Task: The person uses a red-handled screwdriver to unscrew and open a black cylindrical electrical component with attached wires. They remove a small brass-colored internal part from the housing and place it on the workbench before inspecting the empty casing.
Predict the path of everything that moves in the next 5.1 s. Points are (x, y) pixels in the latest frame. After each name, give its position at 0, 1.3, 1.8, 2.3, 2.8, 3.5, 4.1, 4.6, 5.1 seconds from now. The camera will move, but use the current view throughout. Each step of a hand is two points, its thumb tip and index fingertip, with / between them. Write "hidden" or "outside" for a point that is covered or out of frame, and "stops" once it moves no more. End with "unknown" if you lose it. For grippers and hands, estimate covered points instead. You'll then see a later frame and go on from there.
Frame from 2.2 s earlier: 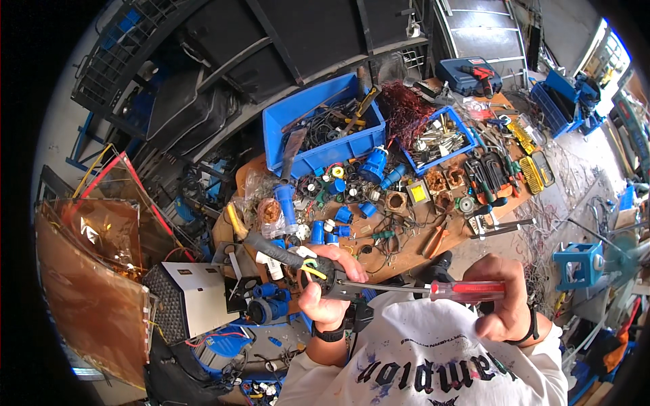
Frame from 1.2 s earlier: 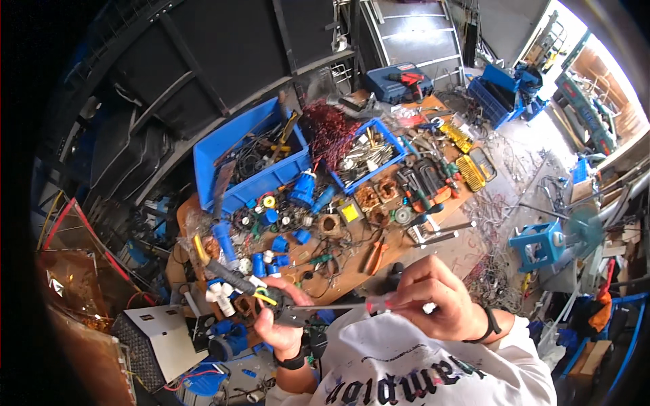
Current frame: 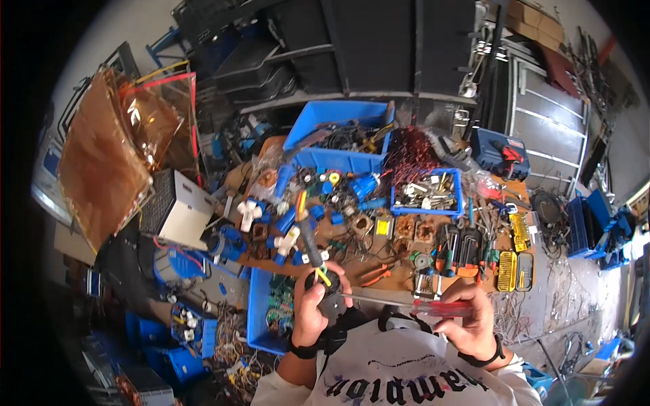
red-handled screwdriver: (409, 304) (417, 315) (412, 321) (414, 324) (415, 321) (416, 319) stops
black cylindrical housing: (328, 295) (334, 309) (331, 310) (333, 312) (334, 311) (334, 307) stops
black cable stub with wires and end cap: (310, 244) (302, 252) (294, 256) (303, 260) (303, 257) (303, 254) stops
left hand: (319, 287)/(340, 273) (315, 300)/(344, 281) (310, 303)/(340, 281) (322, 309)/(341, 284) (322, 306)/(342, 281) unknown
right hand: (437, 321)/(448, 301) (450, 332)/(462, 318) (436, 331)/(444, 312) (430, 339)/(430, 319) (436, 334)/(436, 313) (435, 333)/(435, 313) (443, 325)/(442, 312) (436, 331)/(432, 313) (436, 329)/(433, 312)

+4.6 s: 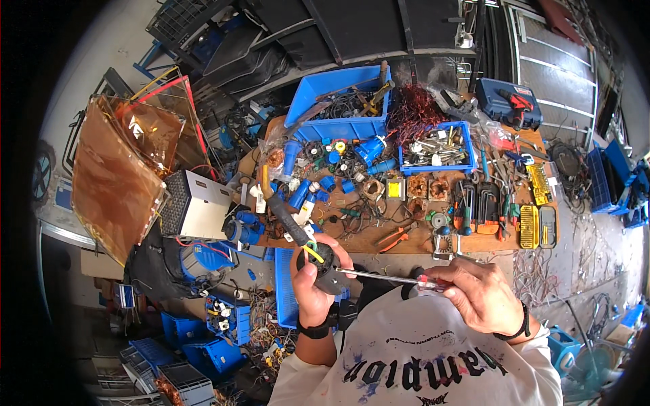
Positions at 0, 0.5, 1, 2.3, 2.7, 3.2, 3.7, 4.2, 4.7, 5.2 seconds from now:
red-handled screwdriver: (412, 281) (416, 278) (417, 275) (419, 276) (421, 272) stops
right hand: (440, 295)/(433, 274) (440, 293)/(434, 274) (447, 289)/(446, 268) (451, 295)/(448, 270) (455, 282)/(454, 259) (450, 289)/(452, 264) (448, 285)/(450, 264) (447, 281)/(443, 261) (449, 281)/(446, 259) (449, 283)/(441, 265)

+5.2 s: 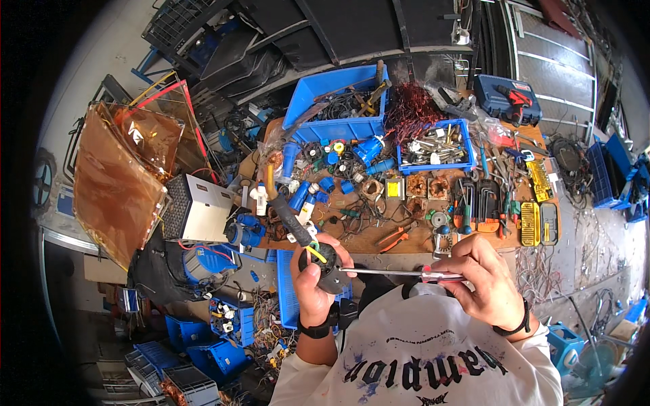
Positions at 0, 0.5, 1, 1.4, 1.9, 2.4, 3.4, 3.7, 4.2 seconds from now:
red-handled screwdriver: (416, 273) (417, 272) (418, 278) (416, 270) (392, 261) (338, 221) (283, 217) (278, 218) (276, 222)
black cylindrical housing: (326, 270) (327, 270) (330, 270) (330, 267) (313, 256) (281, 208) (253, 192) (250, 196) (246, 194)
black cable stub with wires and end cap: (289, 220) (288, 220) (296, 220) (296, 216) (286, 209) (273, 166) (256, 147) (254, 150) (246, 149)
left hand: (311, 266)/(333, 240) (311, 266)/(332, 241) (318, 267)/(337, 241) (318, 265)/(336, 239) (301, 249)/(321, 232) (272, 195)/(293, 190) (247, 171)/(267, 175) (244, 173)/(266, 178) (238, 177)/(260, 176)
right hand: (445, 285)/(436, 267) (444, 286)/(438, 268) (441, 297)/(436, 278) (441, 279)/(435, 259) (418, 272)/(411, 253) (350, 232)/(351, 218) (285, 231)/(289, 216) (279, 233)/(283, 216) (277, 239)/(280, 221)

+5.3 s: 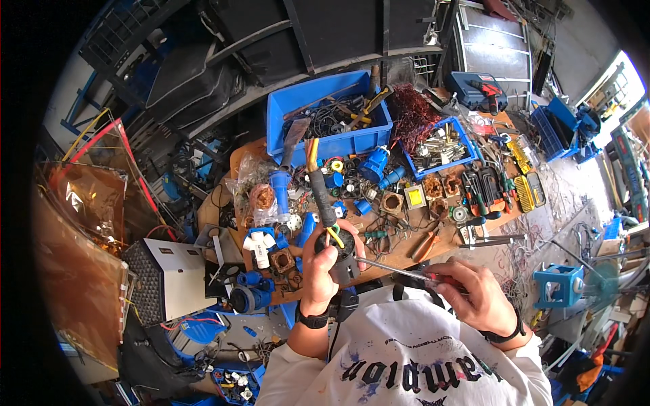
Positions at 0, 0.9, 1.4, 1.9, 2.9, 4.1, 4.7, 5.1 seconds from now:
black cylindrical housing: (340, 260) (336, 262) (333, 265) (331, 268) (333, 275) (335, 270) (340, 272) (342, 274)
black cable stub with wires and end cap: (321, 199) (313, 200) (307, 202) (306, 206) (306, 211) (310, 212) (317, 214) (319, 216)
left hand: (333, 249)/(352, 229) (324, 248)/(348, 232) (318, 251)/(343, 234) (317, 255)/(342, 238) (316, 262)/(343, 243) (326, 263)/(344, 238) (331, 265)/(349, 241) (332, 266)/(351, 243)

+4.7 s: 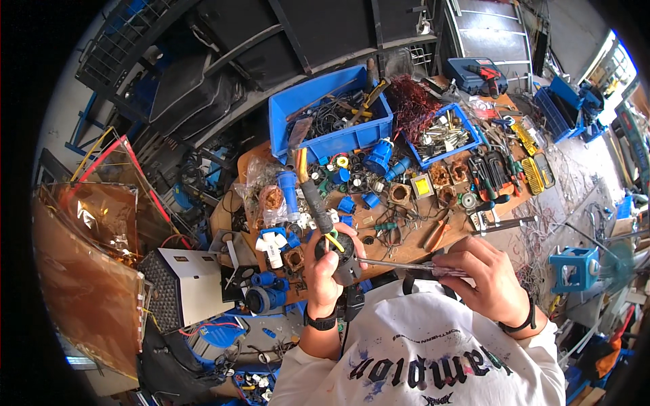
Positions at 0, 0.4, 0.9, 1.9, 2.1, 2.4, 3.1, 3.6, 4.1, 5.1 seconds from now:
red-handled screwdriver: (427, 268) (429, 271) (443, 226) (476, 165) (463, 157) (450, 144) (425, 129) (433, 130) (445, 142) (475, 145)
black cylindrical housing: (342, 262) (345, 263) (377, 256) (388, 249) (387, 243) (380, 227) (361, 217) (355, 221) (340, 226) (364, 216)
black cable stub with wires and end cap: (316, 206) (318, 207) (394, 213) (442, 193) (435, 188) (423, 171) (402, 154) (411, 158) (422, 166) (448, 170)
brass contact pins: hidden hidden hidden (394, 241) (396, 230) (385, 213) (372, 193) (380, 193) (391, 200) (412, 199)
left hand: (332, 254)/(350, 231) (332, 256)/(353, 233) (392, 261)/(382, 238) (416, 263)/(397, 233) (413, 257)/(396, 227) (409, 240)/(391, 214) (390, 232)/(371, 203) (383, 231)/(365, 208) (355, 229)/(341, 221) (372, 221)/(360, 208)
right hand: (446, 280)/(442, 261) (442, 280)/(444, 263) (422, 259)/(424, 231) (437, 197)/(435, 195) (431, 188)/(429, 188) (421, 169)/(420, 173) (403, 149)/(404, 156) (411, 149)/(411, 157) (422, 159)/(425, 167) (451, 163)/(451, 171)

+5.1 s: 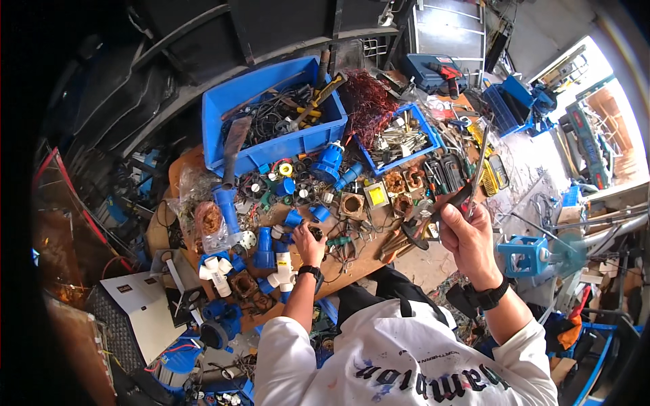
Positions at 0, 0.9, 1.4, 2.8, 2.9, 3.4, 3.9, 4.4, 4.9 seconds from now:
red-handled screwdriver: (475, 185) (446, 188) (498, 166) (500, 199) (502, 199) (519, 215) (525, 220) (522, 224) (519, 221)
black cable stub with wires and end cap: (440, 211) (413, 212) (456, 198) (467, 220) (468, 219) (487, 232) (493, 239) (489, 243) (485, 242)
brass contact pins: (396, 246) (376, 265) (365, 273) (353, 257) (355, 257) (382, 268) (393, 277) (390, 287) (393, 302)
left hand: (323, 236)/(309, 223) (386, 266)/(383, 258) (374, 280)/(373, 275) (346, 250)/(370, 228) (347, 250)/(372, 228) (383, 264)/(401, 247) (394, 272)/(413, 256) (400, 289)/(411, 271) (402, 299)/(410, 279)
right hand: (446, 206)/(442, 212) (416, 212)/(419, 225) (460, 185)/(452, 195) (478, 216)/(469, 219) (480, 217)/(471, 220) (502, 229)/(491, 226) (507, 236)/(497, 233) (503, 238)/(494, 237) (500, 237)/(491, 235)

